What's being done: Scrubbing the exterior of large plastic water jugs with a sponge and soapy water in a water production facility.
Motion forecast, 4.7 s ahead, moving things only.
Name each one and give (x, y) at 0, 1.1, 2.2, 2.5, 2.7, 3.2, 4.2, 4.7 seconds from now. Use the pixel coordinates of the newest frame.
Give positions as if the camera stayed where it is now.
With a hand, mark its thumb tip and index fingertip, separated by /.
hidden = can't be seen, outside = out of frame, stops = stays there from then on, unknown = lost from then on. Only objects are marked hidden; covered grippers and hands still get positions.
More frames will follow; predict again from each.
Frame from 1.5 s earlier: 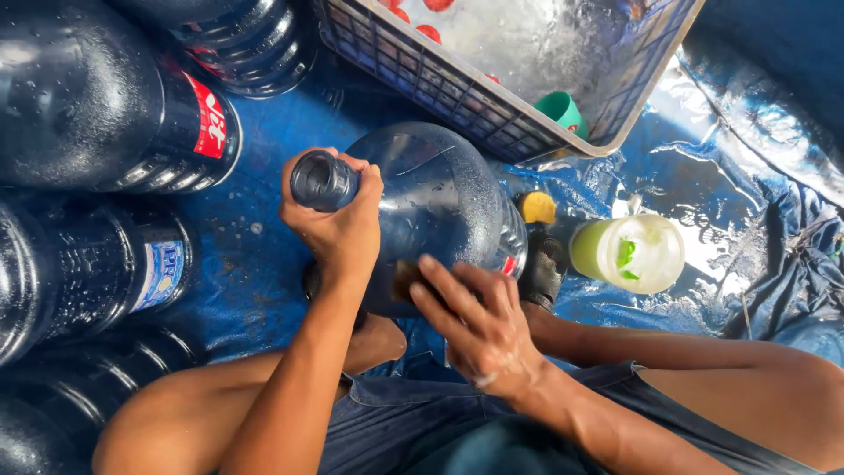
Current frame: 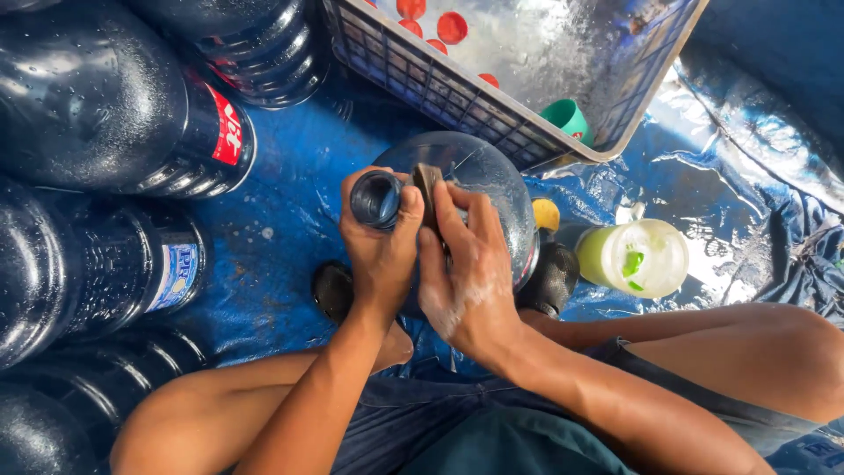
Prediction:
large blue plastic water jug: (455, 211) (411, 234) (400, 232) (402, 231) (401, 237) (392, 249) stops
small brown sponge: (427, 189) (426, 279) (433, 293) (421, 278) (477, 212) (415, 275) (430, 215) (425, 287)
left hand: (417, 189)/(389, 173) (367, 185)/(337, 168) (347, 174)/(321, 160) (345, 171)/(321, 153) (353, 178)/(328, 159) (349, 194)/(324, 168) (358, 192)/(333, 169) (352, 191)/(325, 167)
right hand: (423, 232)/(429, 184) (478, 303)/(434, 275) (460, 326)/(439, 290) (456, 304)/(425, 281) (491, 242)/(483, 210) (456, 304)/(417, 276) (465, 244)/(434, 211) (457, 313)/(425, 290)

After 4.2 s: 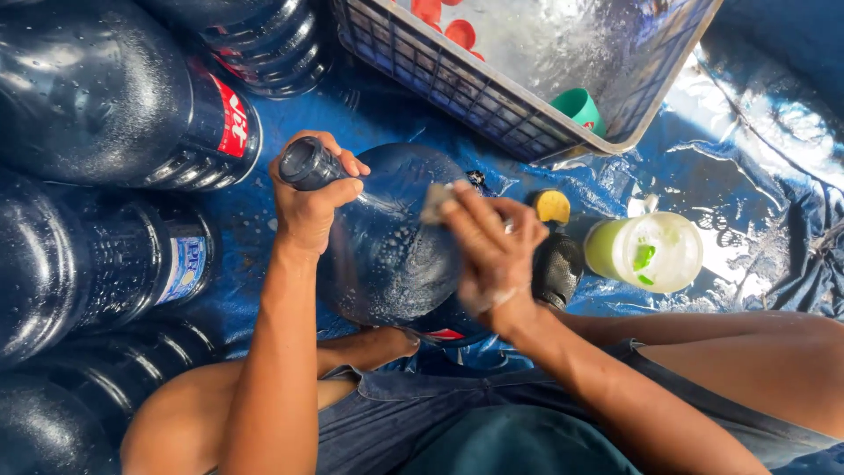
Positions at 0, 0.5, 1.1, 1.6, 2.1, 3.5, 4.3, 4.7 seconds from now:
large blue plastic water jug: (398, 237) (394, 235) (399, 238) (405, 235) (410, 247) (421, 218) (423, 226) (427, 222)
small brown sponge: (437, 205) (431, 277) (463, 219) (392, 272) (440, 175) (395, 289) (417, 284) (419, 277)
left hand: (364, 181)/(339, 157) (358, 180)/(331, 155) (361, 183)/(334, 157) (372, 186)/(348, 161) (389, 191)/(369, 166) (351, 131)/(329, 149) (360, 144)/(336, 157) (388, 148)/(361, 158)
right hand: (472, 234)/(440, 200) (464, 304)/(432, 280) (485, 253)/(464, 217) (453, 279)/(389, 265) (451, 204)/(435, 165) (458, 309)/(392, 287) (480, 283)/(413, 276) (490, 278)/(411, 267)

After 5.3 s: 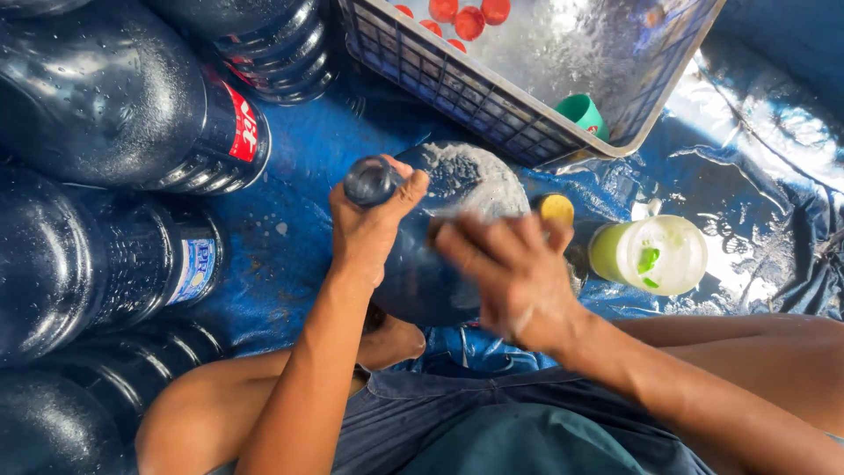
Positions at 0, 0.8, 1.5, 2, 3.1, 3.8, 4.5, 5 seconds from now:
large blue plastic water jug: (442, 227) (458, 224) (448, 223) (441, 226) (418, 232) (417, 250) (433, 266) (430, 262)
small brown sponge: (438, 234) (412, 198) (417, 220) (435, 246) (496, 226) (497, 225) (472, 206) (433, 239)
left hand: (428, 175)/(404, 171) (399, 165)/(394, 189) (396, 158)/(384, 179) (412, 170)/(394, 176) (361, 184)/(337, 174) (366, 204)/(344, 184) (410, 229)/(397, 205) (413, 226)/(397, 201)
right hand: (485, 265)/(431, 228) (403, 233)/(414, 183) (467, 265)/(414, 218) (490, 264)/(426, 236) (502, 252)/(497, 223) (499, 248)/(496, 221) (504, 229)/(467, 195) (460, 271)/(427, 231)

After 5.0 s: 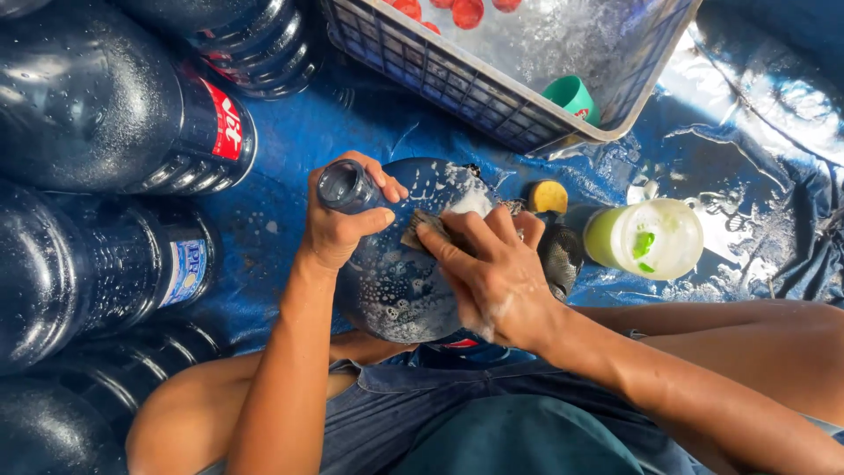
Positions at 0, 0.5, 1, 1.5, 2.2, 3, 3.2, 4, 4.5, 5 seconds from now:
large blue plastic water jug: (419, 253) (425, 256) (411, 245) (409, 242) (406, 243) (405, 245) (406, 243) (404, 249) (411, 253) (422, 260)
small brown sponge: (419, 231) (437, 177) (482, 224) (448, 237) (436, 277) (424, 237) (403, 270) (478, 218) (416, 278) (458, 185)
left hand: (401, 218)/(383, 192) (411, 218)/(377, 127) (356, 171)/(320, 157) (353, 172)/(320, 155) (358, 178)/(331, 153) (373, 188)/(347, 159) (369, 185)/(344, 158) (354, 189)/(325, 162) (384, 217)/(361, 182) (416, 219)/(391, 181)
right hand: (448, 262)/(412, 222) (456, 206)/(438, 160) (496, 253)/(481, 217) (468, 265)/(446, 235) (474, 290)/(434, 272) (477, 246)/(422, 221) (470, 287)/(400, 266) (488, 243)/(480, 213) (469, 284)/(408, 273) (463, 212)/(460, 167)

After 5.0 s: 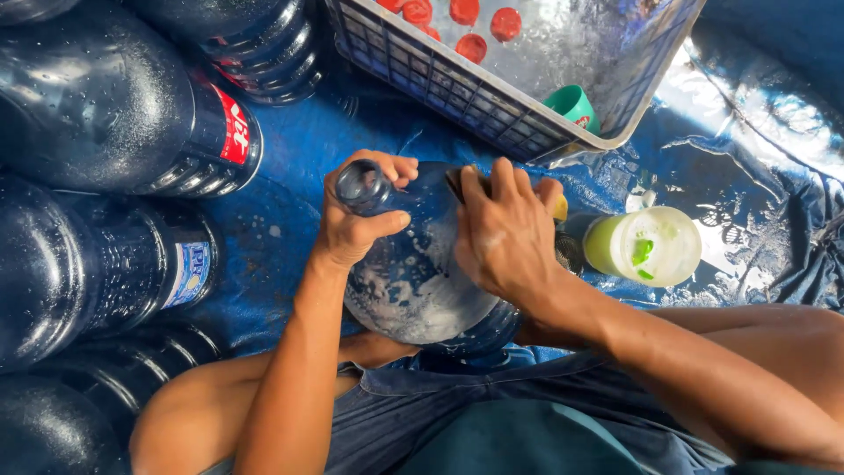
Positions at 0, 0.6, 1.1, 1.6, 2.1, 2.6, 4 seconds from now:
large blue plastic water jug: (425, 257) (419, 250) (408, 242) (406, 245) (405, 243) (407, 245) (407, 250)
small brown sponge: (460, 183) (459, 182) (418, 251) (477, 229) (436, 269) (472, 238) (487, 213)
left hand: (419, 217)/(394, 179) (405, 204)/(383, 161) (364, 172)/(329, 143) (359, 175)/(327, 150) (358, 170)/(325, 142) (360, 169)/(328, 144) (369, 191)/(339, 160)
right hand: (465, 210)/(463, 165) (483, 219)/(463, 169) (461, 280)/(414, 243) (487, 254)/(479, 225) (453, 305)/(435, 270) (488, 258)/(469, 235) (492, 243)/(495, 210)

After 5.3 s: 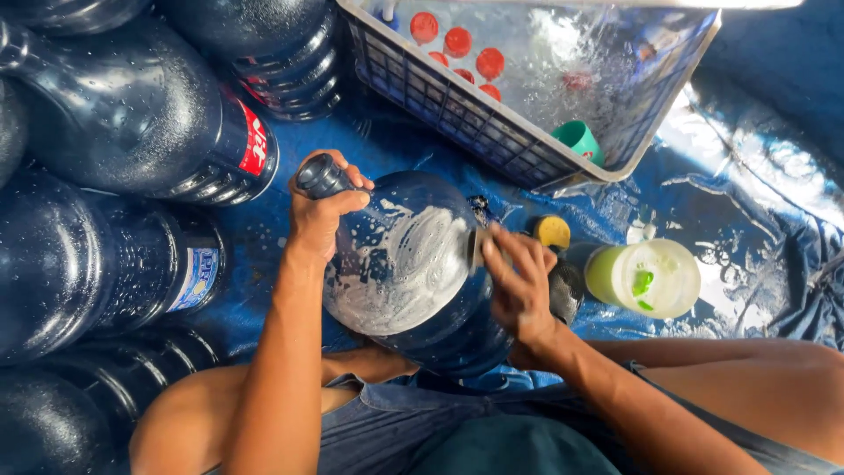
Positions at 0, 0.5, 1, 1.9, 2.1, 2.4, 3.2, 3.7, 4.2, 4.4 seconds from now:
large blue plastic water jug: (409, 264) (412, 267) (422, 274) (411, 272) (409, 266) (407, 264) (407, 263) (413, 272) (419, 267) (426, 274)
small brown sponge: (476, 249) (404, 281) (451, 202) (453, 245) (437, 253) (441, 250) (449, 294) (452, 211) (420, 290) (444, 196)
left hand: (370, 200)/(343, 168) (390, 223)/(369, 186) (404, 233)/(383, 196) (374, 194)/(338, 175) (364, 192)/(333, 173) (361, 191)/(329, 173) (361, 190)/(331, 170) (375, 201)/(348, 176) (404, 228)/(379, 197) (411, 230)/(390, 200)
right hand: (499, 269)/(479, 240) (466, 294)/(402, 273) (473, 224)/(451, 187) (490, 279)/(460, 235) (471, 290)/(441, 245) (462, 277)/(439, 245) (467, 309)/(440, 292) (479, 234)/(455, 204) (474, 298)/(415, 281) (458, 219)/(440, 183)

